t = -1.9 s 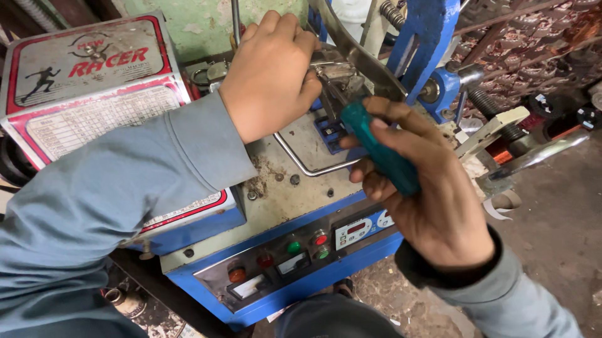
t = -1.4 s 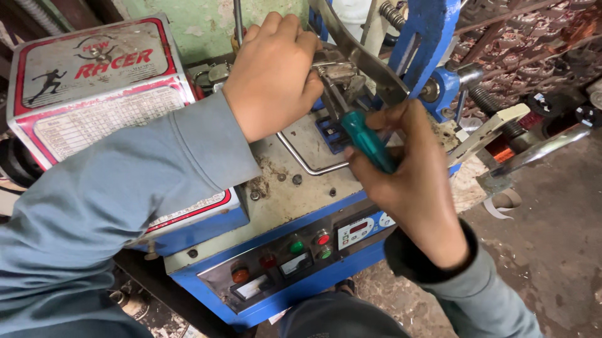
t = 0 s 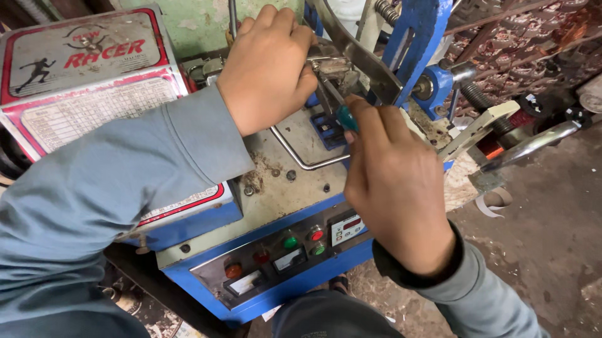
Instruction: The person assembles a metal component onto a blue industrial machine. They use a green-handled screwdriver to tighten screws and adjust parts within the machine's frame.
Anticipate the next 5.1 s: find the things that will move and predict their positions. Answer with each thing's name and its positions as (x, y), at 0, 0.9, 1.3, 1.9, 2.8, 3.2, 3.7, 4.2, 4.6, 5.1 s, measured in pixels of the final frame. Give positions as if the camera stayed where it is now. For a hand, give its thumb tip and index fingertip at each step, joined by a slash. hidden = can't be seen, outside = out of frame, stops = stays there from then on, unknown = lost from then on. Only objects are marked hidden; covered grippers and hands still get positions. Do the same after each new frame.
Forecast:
green-handled screwdriver: (346, 115) (344, 121) (343, 122) (345, 121) (356, 117) (349, 118) (348, 126) (350, 111) (361, 119) (372, 117)
right hand: (357, 134)/(355, 96) (355, 132)/(361, 114) (353, 131)/(358, 114) (346, 131)/(354, 112) (360, 137)/(380, 120) (369, 161)/(354, 138) (359, 167)/(348, 155) (354, 132)/(357, 119) (367, 141)/(376, 122) (401, 121)/(403, 117)

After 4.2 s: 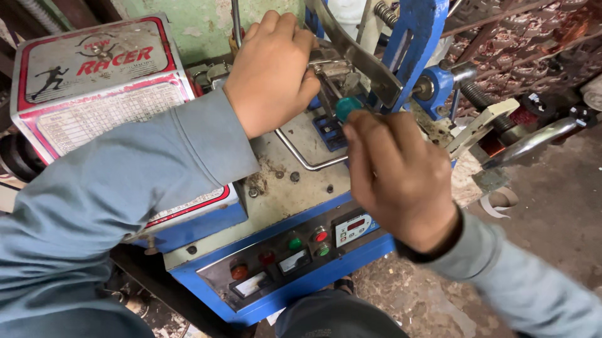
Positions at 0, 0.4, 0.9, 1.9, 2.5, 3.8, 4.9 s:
green-handled screwdriver: (347, 109) (358, 116) (368, 114) (345, 125) (345, 123) (345, 124) (353, 110)
right hand: (351, 129)/(354, 116) (364, 137)/(372, 118) (397, 117)/(398, 114) (349, 145)/(360, 142) (350, 148)/(362, 144) (343, 149)/(354, 133) (362, 115)/(372, 96)

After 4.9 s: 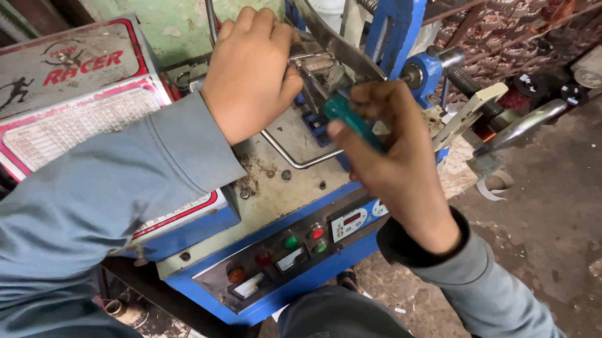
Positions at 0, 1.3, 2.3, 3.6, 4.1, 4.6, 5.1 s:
left hand: (291, 71)/(287, 43) (289, 72)/(289, 47) (294, 73)/(295, 44) (295, 92)/(297, 47) (293, 100)/(293, 48) stops
right hand: (348, 116)/(357, 95) (330, 121)/(333, 93) (344, 112)/(349, 94) (350, 134)/(345, 119) (345, 138)/(332, 114) (344, 140)/(332, 113) (337, 110)/(342, 105)

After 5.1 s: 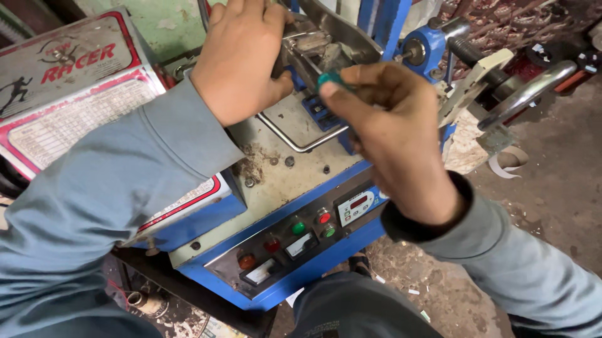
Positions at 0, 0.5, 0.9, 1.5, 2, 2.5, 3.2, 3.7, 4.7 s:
green-handled screwdriver: (330, 82) (335, 94) (404, 157) (394, 21) (385, 9) outside outside outside (423, 7)
left hand: (287, 81)/(282, 23) (281, 78)/(279, 15) (290, 106)/(268, 47) (316, 83)/(312, 43) (317, 57)/(309, 19) (308, 63)/(307, 28) (314, 68)/(306, 31) (314, 73)/(311, 29) (310, 75)/(309, 35)
right hand: (332, 85)/(338, 80) (358, 72)/(340, 87) (388, 177)/(416, 124) (383, 29)/(381, 18) (366, 40)/(362, 11) (369, 31)/(358, 8) (361, 20)/(360, 2) (376, 20)/(364, 6) outside

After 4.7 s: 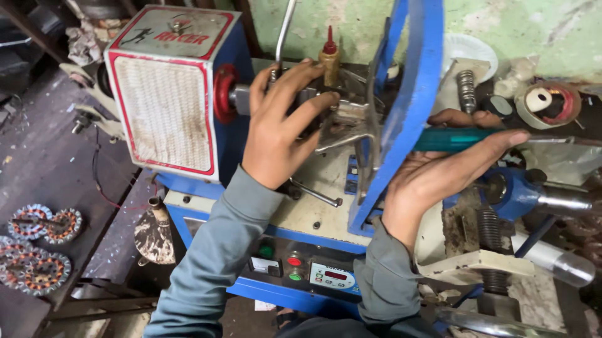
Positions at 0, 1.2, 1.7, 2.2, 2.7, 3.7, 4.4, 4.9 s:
green-handled screwdriver: (475, 140) (420, 117) (424, 114) (474, 181) (276, 321) (282, 174) (279, 166) (299, 167)
left hand: (324, 128)/(331, 96) (347, 120)/(338, 94) (346, 123)/(340, 92) (318, 115)/(327, 85) (320, 111)/(321, 78) (326, 118)/(328, 85) (322, 116)/(322, 89) (327, 115)/(330, 86)
right hand: (519, 145)/(479, 118) (396, 107)/(403, 101) (404, 110)/(407, 102) (483, 178)/(462, 151) (271, 332)/(286, 291) (302, 213)/(286, 186) (299, 204)/(283, 175) (284, 166)/(311, 169)

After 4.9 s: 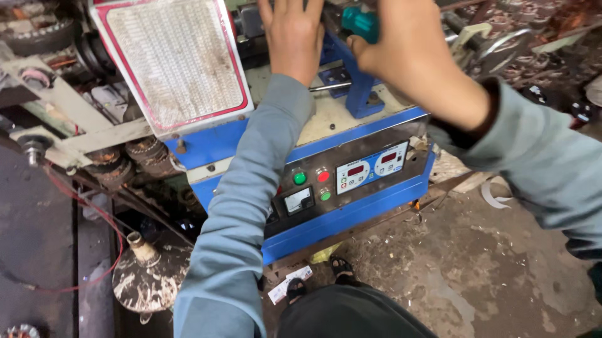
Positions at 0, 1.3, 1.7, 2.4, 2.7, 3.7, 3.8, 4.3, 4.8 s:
green-handled screwdriver: (357, 22) (355, 26) (347, 24) (341, 21) (338, 20) (347, 46) (344, 45) (339, 56) (338, 60)
right hand: (347, 27)/(365, 19) (347, 38)/(373, 19) (352, 40)/(368, 34) (356, 40)/(361, 30) (352, 33)/(362, 27) (353, 40)/(346, 62) (336, 48)/(346, 61) (332, 57)/(344, 60) (334, 64)/(342, 67)

